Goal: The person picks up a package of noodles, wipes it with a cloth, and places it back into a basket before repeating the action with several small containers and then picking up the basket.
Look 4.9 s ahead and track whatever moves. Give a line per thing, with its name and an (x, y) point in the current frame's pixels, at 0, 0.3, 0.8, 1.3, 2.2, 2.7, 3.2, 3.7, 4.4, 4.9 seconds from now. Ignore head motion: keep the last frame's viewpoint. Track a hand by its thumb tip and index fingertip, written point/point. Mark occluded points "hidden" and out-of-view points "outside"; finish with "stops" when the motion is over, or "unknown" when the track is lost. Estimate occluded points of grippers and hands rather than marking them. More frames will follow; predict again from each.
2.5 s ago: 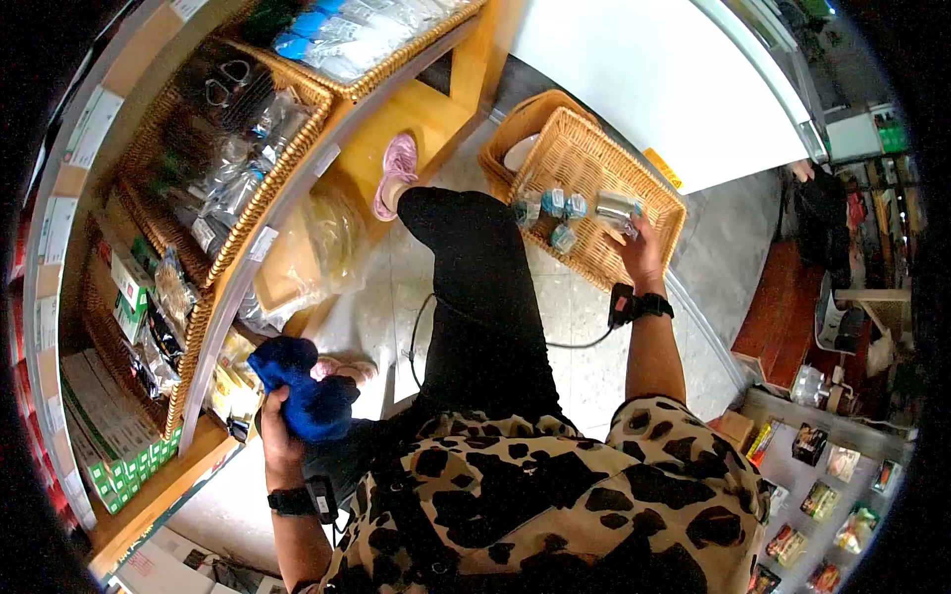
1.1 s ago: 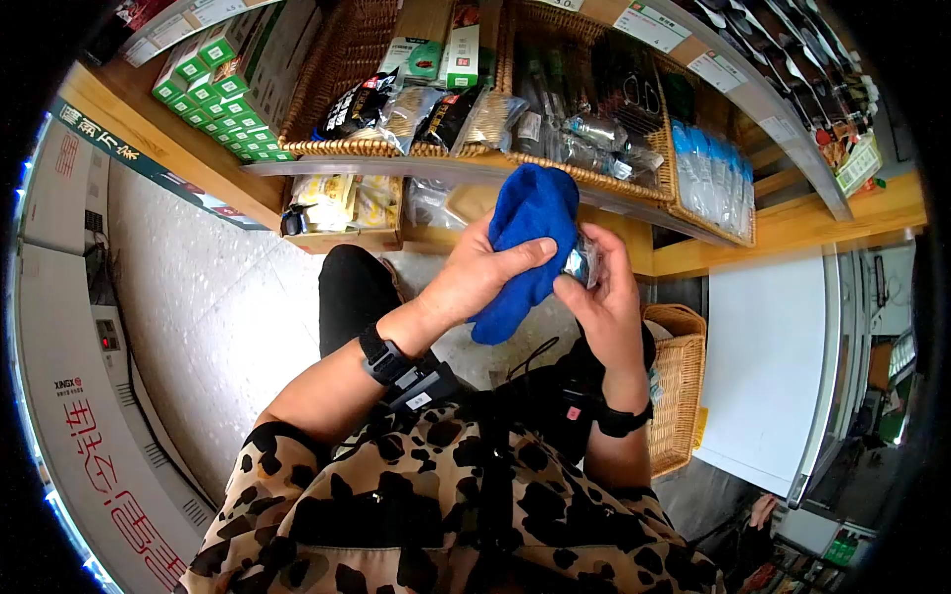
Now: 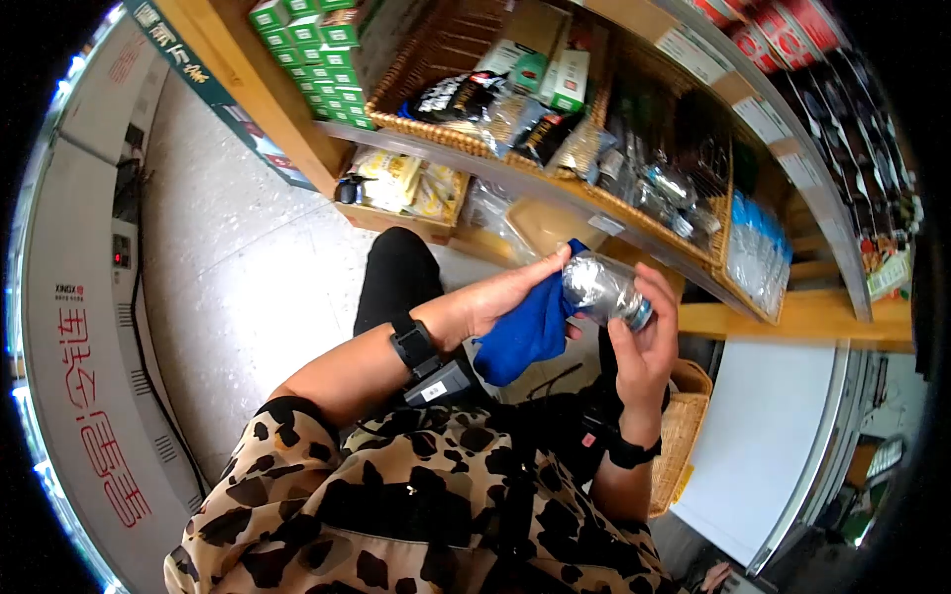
blue cloth: (528, 330) (471, 289) (405, 273) (388, 265) (399, 266) (427, 286) (448, 293) (442, 287) (632, 304) (600, 286)
plastic-wrapped steel shaker with blue lid: (605, 291) (553, 255) (438, 33) (449, 42) (461, 53) stops
plastic-wrapped steel shaker with blue lid: (639, 444) (639, 444) (639, 444) (639, 444) (639, 444) (639, 444) (639, 444) (639, 458) (680, 313) (655, 322)
left hand: (561, 248)/(590, 285) (489, 238)/(518, 261) (402, 226)/(420, 245) (378, 222)/(402, 236) (392, 220)/(412, 235) (427, 230)/(448, 249) (460, 243)/(465, 260) (452, 239)/(459, 259) (649, 287)/(647, 255) (630, 277)/(624, 264)
right hand: (614, 320)/(639, 281) (573, 290)/(566, 254) (447, 36)/(456, 10) (453, 54)/(464, 39) (511, 57)/(517, 58) (724, 425)/(721, 424) (638, 439)/(638, 449) (646, 462)/(642, 464) (696, 314)/(687, 281) (667, 308)/(658, 285)

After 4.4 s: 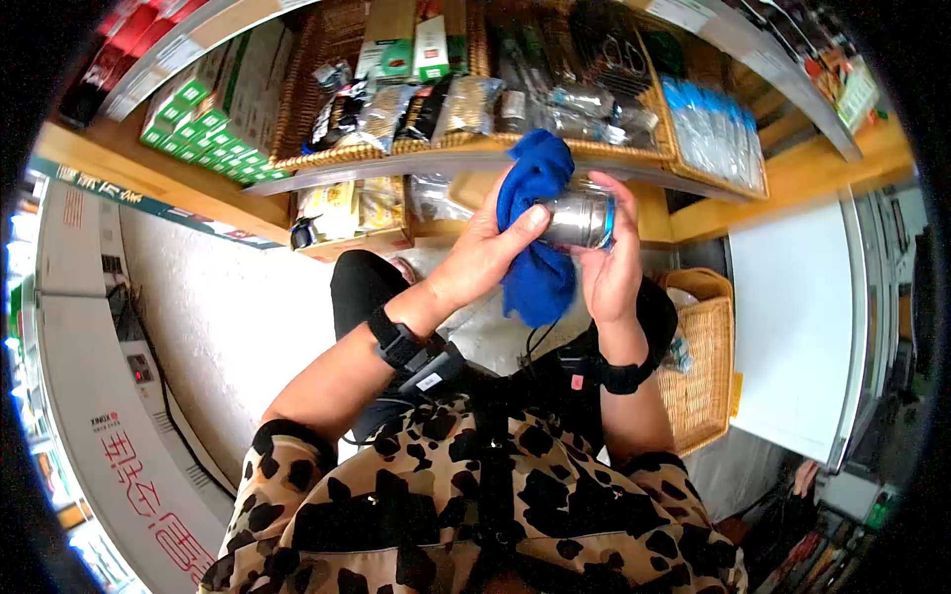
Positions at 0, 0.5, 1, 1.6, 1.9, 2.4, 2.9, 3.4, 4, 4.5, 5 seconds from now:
blue cloth: (535, 230) (488, 226) (494, 289) (475, 232) (441, 262) (364, 281) (349, 291) (334, 287) (336, 287) (352, 293) (381, 298)
plastic-wrapped steel shaker with blue lid: (576, 217) (562, 239) (548, 268) (528, 229) (485, 244) (355, 220) (305, 39) hidden hidden hidden hidden
left hand: (536, 204)/(537, 173) (505, 204)/(513, 193) (521, 220)/(546, 250) (500, 221)/(503, 202) (455, 216)/(482, 220) (364, 239)/(386, 241) (337, 259)/(354, 264) (322, 260)/(340, 262) (323, 257)/(340, 262) (335, 256)/(352, 264) (360, 253)/(384, 263)
right hand: (619, 211)/(596, 181) (583, 218)/(572, 199) (548, 251)/(556, 222) (522, 239)/(528, 193) (494, 258)/(482, 206) (382, 234)/(354, 159) (307, 31)/(324, 16) (347, 44)/(345, 30) (327, 55)/(343, 45) (402, 35)/(401, 51) (759, 290)/(750, 281)

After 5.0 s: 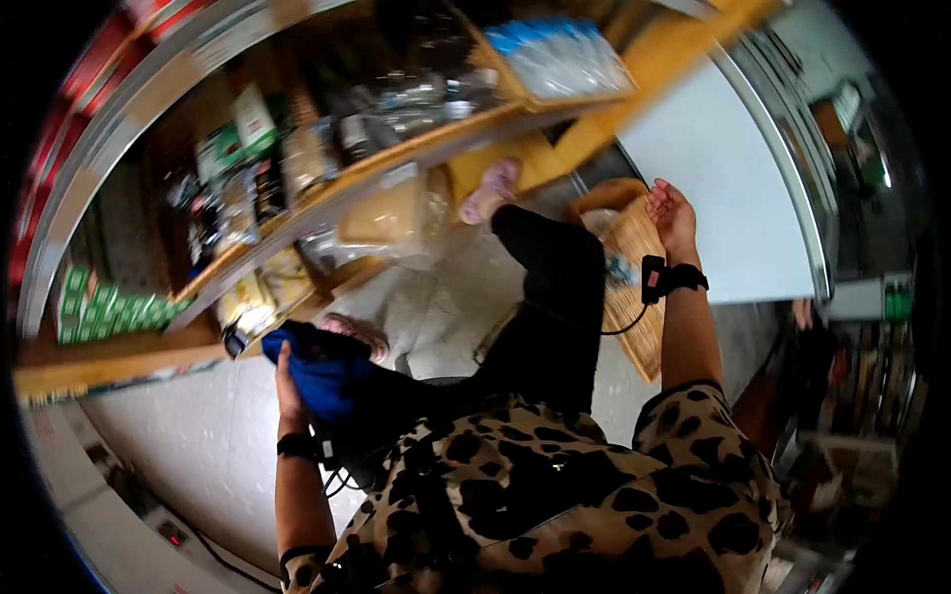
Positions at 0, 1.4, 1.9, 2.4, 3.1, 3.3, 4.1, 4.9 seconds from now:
blue cloth: (324, 371) (327, 361) (394, 269) (411, 281) (410, 288) (412, 312) (400, 323) (347, 331)
plastic-wrapped steel shaker with blue lid: hidden (665, 271) (510, 218) (436, 234) (445, 243) (432, 264) (421, 270) (371, 293)
left hand: (286, 342)/(311, 338) (305, 329)/(315, 334) (402, 271)/(401, 256) (388, 249)/(397, 228) (395, 252)/(404, 237) (387, 259)/(413, 251) (379, 272)/(416, 263) (327, 292)/(343, 275)
right hand: (668, 189)/(655, 186) (666, 268)/(675, 269) (525, 226)/(524, 180) (437, 258)/(427, 210) (436, 276)/(438, 213) (446, 275)/(435, 218) (433, 287)/(412, 224) (389, 286)/(361, 226)

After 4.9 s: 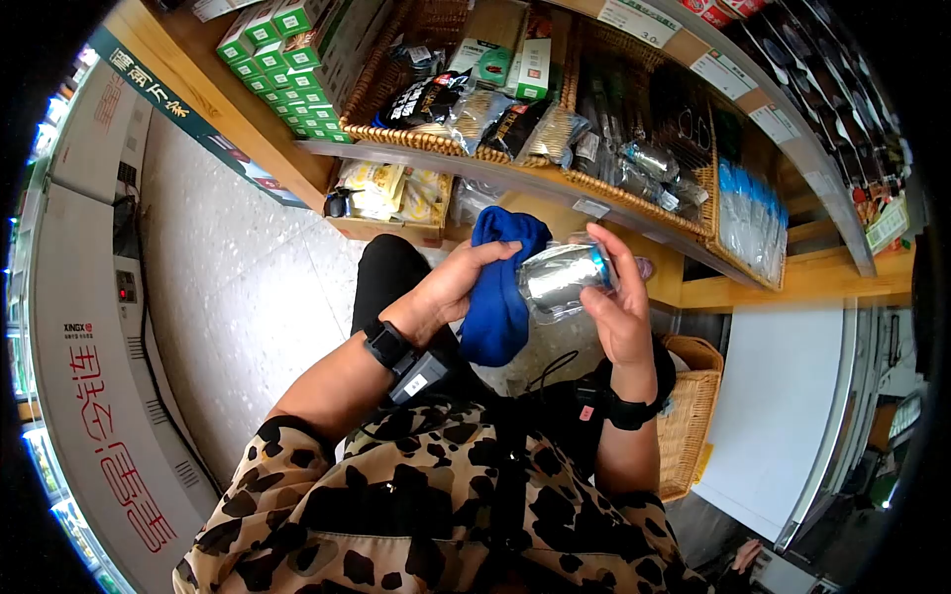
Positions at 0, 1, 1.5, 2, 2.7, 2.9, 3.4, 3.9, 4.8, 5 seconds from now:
blue cloth: (498, 285) (399, 271) (398, 274) (397, 272) (406, 275) (405, 275) (405, 275) (407, 272) (393, 263) (390, 261)
plastic-wrapped steel shaker with blue lid: (565, 278) (535, 182) (448, 39) (416, 79) (473, 62) (473, 69) (481, 57) (469, 20) hidden hidden
left hand: (515, 244)/(531, 243) (387, 231)/(407, 238) (386, 238)/(394, 237) (384, 236)/(393, 237) (393, 237)/(401, 237) (393, 238)/(400, 236) (394, 237)/(401, 239) (397, 235)/(403, 235) (384, 232)/(391, 233) (382, 230)/(390, 232)
right hand: (588, 286)/(597, 226) (581, 168)/(554, 169) (450, 55)/(478, 14) (424, 106)/(421, 48) (482, 90)/(484, 36) (484, 96)/(478, 39) (479, 79)/(497, 29) (466, 25)/(479, 10) (428, 40)/(426, 16) (402, 48)/(399, 28)

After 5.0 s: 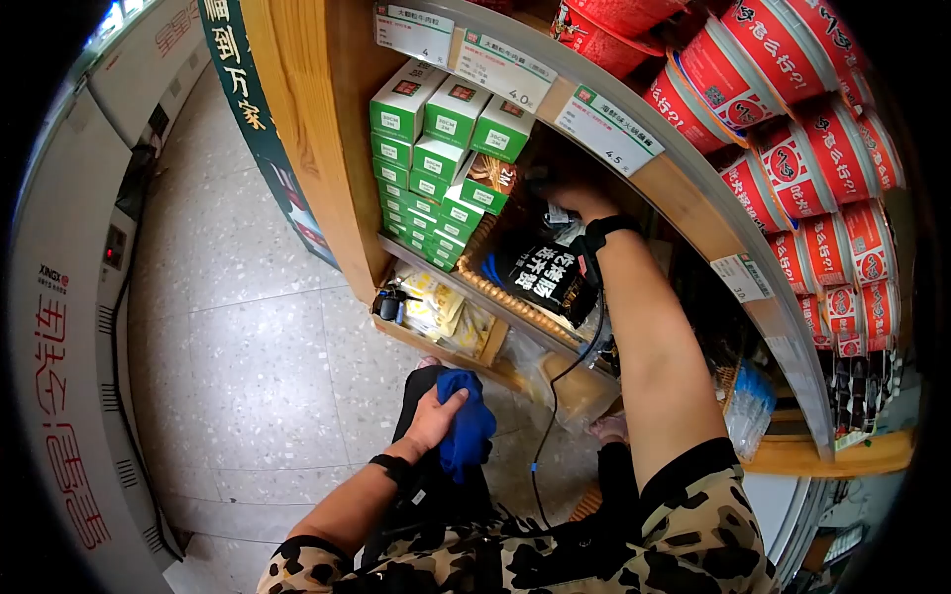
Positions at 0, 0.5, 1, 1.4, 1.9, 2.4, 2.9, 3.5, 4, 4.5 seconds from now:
blue cloth: (465, 423) (465, 426) (466, 424) (466, 425) (468, 430) (468, 424) (469, 429) (617, 469) (700, 524) (643, 525)
plastic-wrapped steel shaker with blue lid: hidden hidden hidden hidden hidden (635, 544) (627, 540) (698, 527) stops
left hand: (466, 391)/(468, 389) (465, 393)/(467, 389) (464, 393)/(466, 389) (466, 391)/(468, 389) (476, 394)/(472, 392) (483, 395)/(472, 388) (486, 404)/(474, 397) (615, 474)/(619, 452) (697, 529)/(711, 499) (675, 484)/(677, 497)
right hand: (535, 184)/(539, 157) (542, 172)/(552, 154) (551, 173)/(561, 154) (619, 205)/(611, 197) (744, 472)/(741, 469) (639, 554)/(641, 556) (625, 541)/(636, 538) (699, 537)/(712, 519) (693, 522)/(713, 491) (707, 532)/(722, 500)

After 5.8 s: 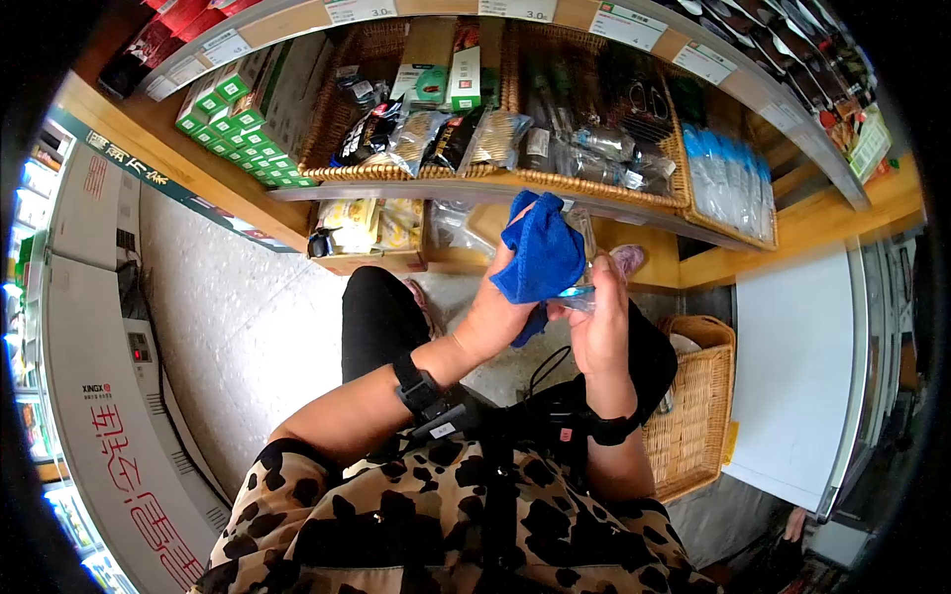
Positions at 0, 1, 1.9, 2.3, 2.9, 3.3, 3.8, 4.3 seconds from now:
blue cloth: (539, 255) (401, 265) (356, 306) (354, 305) (363, 308) (388, 310) (403, 312) (414, 310)
plastic-wrapped steel shaker with blue lid: (575, 275) (445, 241) (324, 89) (338, 95) hidden hidden hidden hidden
left hand: (556, 272)/(543, 224) (411, 231)/(426, 219) (341, 274)/(364, 279) (339, 274)/(360, 278) (347, 274)/(370, 280) (369, 269)/(393, 277) (389, 270)/(410, 281) (405, 276)/(417, 284)
right hand: (606, 260)/(575, 250) (467, 269)/(470, 217) (319, 98)/(334, 71) (336, 110)/(343, 90) (354, 81)/(361, 80) (740, 283)/(739, 282) (677, 397)/(672, 404) (667, 390)/(664, 393)

